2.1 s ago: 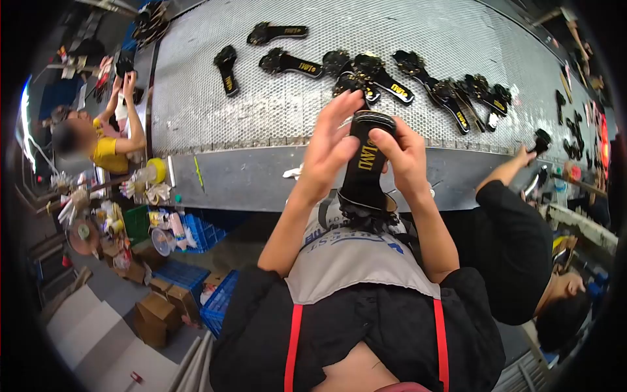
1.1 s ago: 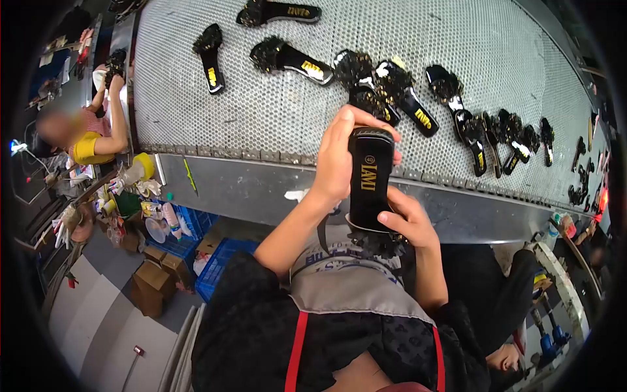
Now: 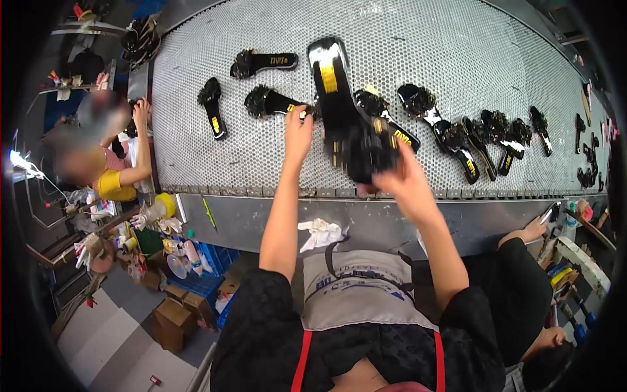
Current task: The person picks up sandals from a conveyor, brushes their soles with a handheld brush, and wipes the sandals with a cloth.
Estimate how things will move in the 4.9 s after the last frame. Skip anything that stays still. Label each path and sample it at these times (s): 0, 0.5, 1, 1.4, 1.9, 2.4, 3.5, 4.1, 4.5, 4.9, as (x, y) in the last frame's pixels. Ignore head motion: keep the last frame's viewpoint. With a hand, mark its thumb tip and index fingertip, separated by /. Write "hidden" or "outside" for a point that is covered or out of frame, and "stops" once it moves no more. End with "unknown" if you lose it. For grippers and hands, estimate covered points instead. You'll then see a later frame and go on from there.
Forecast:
black flower sandal: (348, 113) (374, 64) stops
black flower sandal: (277, 103) (288, 125) (359, 286) (365, 297) (411, 348) (420, 298) (277, 76) stops
black flower sandal: (350, 150) (350, 150) (350, 150) (350, 150) (350, 150) (350, 150) (280, 124) (411, 363) (396, 356) (399, 289)
left hand: (302, 117)/(303, 104) (296, 146)/(283, 110) (346, 358)/(315, 329) (312, 354)/(324, 338) outside/(441, 377) (425, 363)/(447, 333) (271, 124)/(245, 95) outside/(428, 353) (385, 372)/(394, 357) (352, 256)/(385, 253)
right hand: (379, 179)/(385, 141) (397, 248)/(394, 235) (375, 335)/(368, 314) (389, 346)/(389, 333) (416, 379)/(423, 377) (426, 329)/(434, 331) (419, 277)/(421, 258) (407, 341)/(416, 327) (411, 339)/(415, 334) (429, 317)/(430, 292)

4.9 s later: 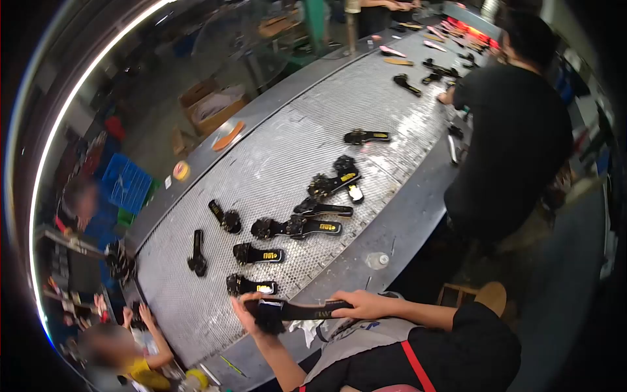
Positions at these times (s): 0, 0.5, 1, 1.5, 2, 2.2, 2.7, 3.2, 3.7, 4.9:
black flower sandal: (294, 312) (235, 181) (232, 172) stops
black flower sandal: (313, 227) (313, 227) (285, 232) (288, 303) (312, 309) (297, 268) (253, 182) stops
black flower sandal: (272, 228) (272, 228) (272, 228) (272, 228) (272, 228) (272, 228) (261, 235) (337, 275) (353, 267) (353, 267)
black flower sandal: (323, 209) (323, 209) (323, 209) (323, 209) (323, 209) (323, 209) (323, 209) (323, 209) (305, 226) (361, 268)
left hand: (230, 298)/(249, 290) (246, 276)/(261, 271) (265, 259)/(274, 256) (272, 303)/(265, 292) (268, 298)/(283, 300) (252, 293)/(272, 278) (304, 299)/(307, 299) (314, 301)/(308, 299) (301, 284)/(299, 280) (331, 258)/(333, 252)
right hand: (333, 313)/(327, 301) (266, 214)/(272, 204) (287, 242)/(276, 226) (313, 306)/(284, 276) (349, 305)/(350, 299) (319, 271)/(324, 266) (283, 245)/(276, 227) (355, 284)/(351, 273) (318, 234)/(318, 222) (377, 269)/(363, 262)

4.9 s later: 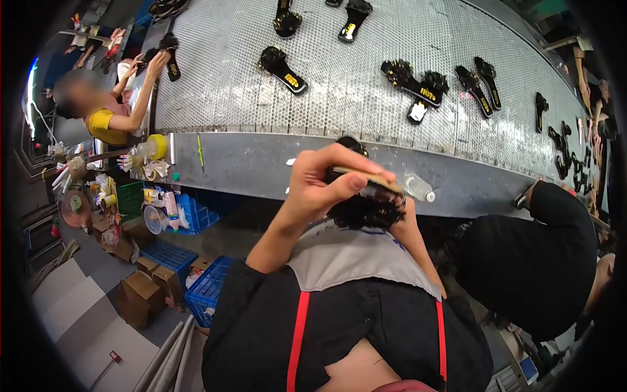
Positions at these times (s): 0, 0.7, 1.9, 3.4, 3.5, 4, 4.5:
black flower sandal: (367, 196) (343, 60) (321, 50) stops
black flower sandal: (411, 83) (411, 83) (395, 185) (407, 16) stops
black flower sandal: (426, 97) (426, 97) (426, 97) (411, 97) (412, 98) (394, 105) (378, 202)
left hand: (361, 180)/(367, 170) (254, 104)/(287, 97) (371, 219)/(393, 209) (320, 131)/(345, 135) (316, 130)/(340, 135) (370, 110)/(368, 89) (403, 184)/(411, 159)
right hand: (376, 205)/(372, 186) (379, 56)/(390, 46) (384, 231)/(382, 190) (422, 69)/(436, 69) (417, 82)/(429, 75) (417, 129)/(411, 112) (420, 257)/(417, 224)

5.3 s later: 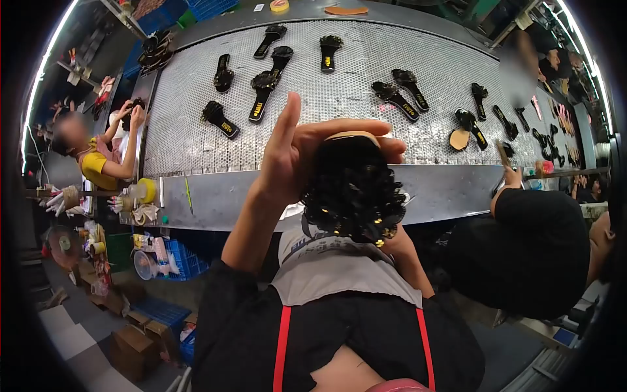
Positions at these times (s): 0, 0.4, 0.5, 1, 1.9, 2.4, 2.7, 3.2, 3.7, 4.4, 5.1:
black flower sandal: (353, 191) (375, 206) (370, 206) (339, 162) (353, 81) stops
black flower sandal: (395, 100) (395, 100) (395, 100) (395, 100) (388, 102) (357, 135) (379, 168) (444, 198) (461, 186) (472, 196) (467, 181)
left hand: (284, 92)/(388, 126) (306, 110)/(414, 142) (366, 159)/(404, 138) (314, 96)/(325, 101) (316, 129)/(322, 135) (293, 86)/(352, 75) (360, 113)/(413, 104) (486, 178)/(493, 151) (470, 139)/(491, 134) (495, 141)/(499, 131) (429, 89)/(443, 96)
right hand: (360, 225)/(353, 215) (372, 226)/(362, 209) (375, 227)/(363, 209) (379, 189)/(373, 174) (395, 122)/(401, 115) (370, 186)/(376, 159) (375, 211)/(383, 180) (410, 228)/(424, 192) (438, 229)/(451, 196) (449, 244)/(460, 207) (450, 229)/(457, 197)

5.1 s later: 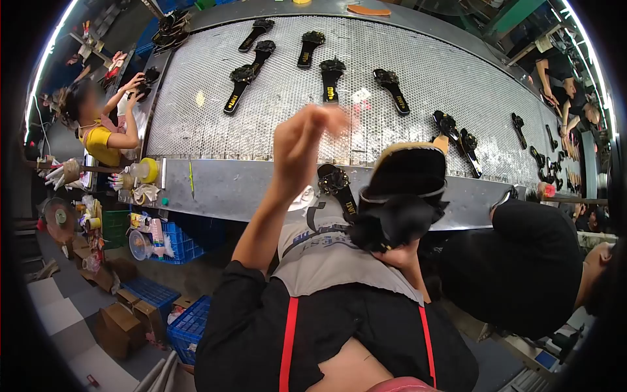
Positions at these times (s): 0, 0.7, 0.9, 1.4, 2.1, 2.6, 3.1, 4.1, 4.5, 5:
black flower sandal: (402, 199) (336, 179) (348, 161) (367, 70) stops
black flower sandal: (391, 90) (391, 90) (391, 90) (388, 82) (372, 151) (406, 200) (405, 201) (464, 200) (457, 172) (413, 80)
left hand: (293, 119)/(336, 117) (320, 106)/(339, 127) (334, 89)/(357, 112) (343, 135)/(333, 132) (332, 99)/(360, 102) (441, 179)/(444, 165) (417, 125)/(431, 170) (480, 168)/(460, 180) (462, 138)/(444, 157) (413, 50)/(401, 52)
right hand: (368, 246)/(379, 216) (367, 204)/(375, 192) (373, 199)/(378, 179) (391, 91)/(401, 89) (379, 193)/(396, 164) (390, 211)/(405, 190) (414, 212)/(429, 196) (479, 195)/(480, 186) (467, 171)/(474, 162) (448, 153)/(453, 148)

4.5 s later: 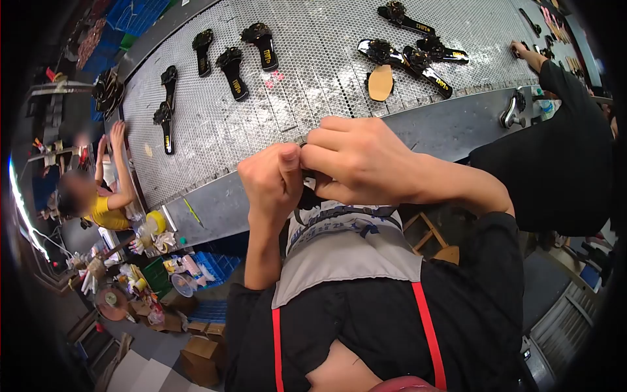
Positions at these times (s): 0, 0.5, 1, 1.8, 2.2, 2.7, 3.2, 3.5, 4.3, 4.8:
black flower sandal: (308, 186) (290, 39) (278, 35) (278, 35) (278, 35) (278, 35) (278, 35) (278, 35) hidden hidden
black flower sandal: (380, 82) (380, 82) (374, 78) (333, 214) (348, 208) (347, 144) (310, 47) stops
left hand: (291, 142)/(295, 164) (265, 12)/(263, 19) (296, 143)/(300, 144) (295, 251)/(299, 211) (304, 223)/(314, 200) (260, 147)/(279, 119) (277, 386)/(306, 374) outside outside (275, 279)/(292, 271)
right hand: (323, 178)/(324, 166) (369, 101)/(375, 91) (373, 93)/(371, 77) (393, 260)/(379, 191) (376, 235)/(364, 211) (394, 195)/(391, 168) (473, 146)/(440, 122) (535, 362)/(525, 362) (513, 381)/(501, 374) (509, 272)/(487, 278)

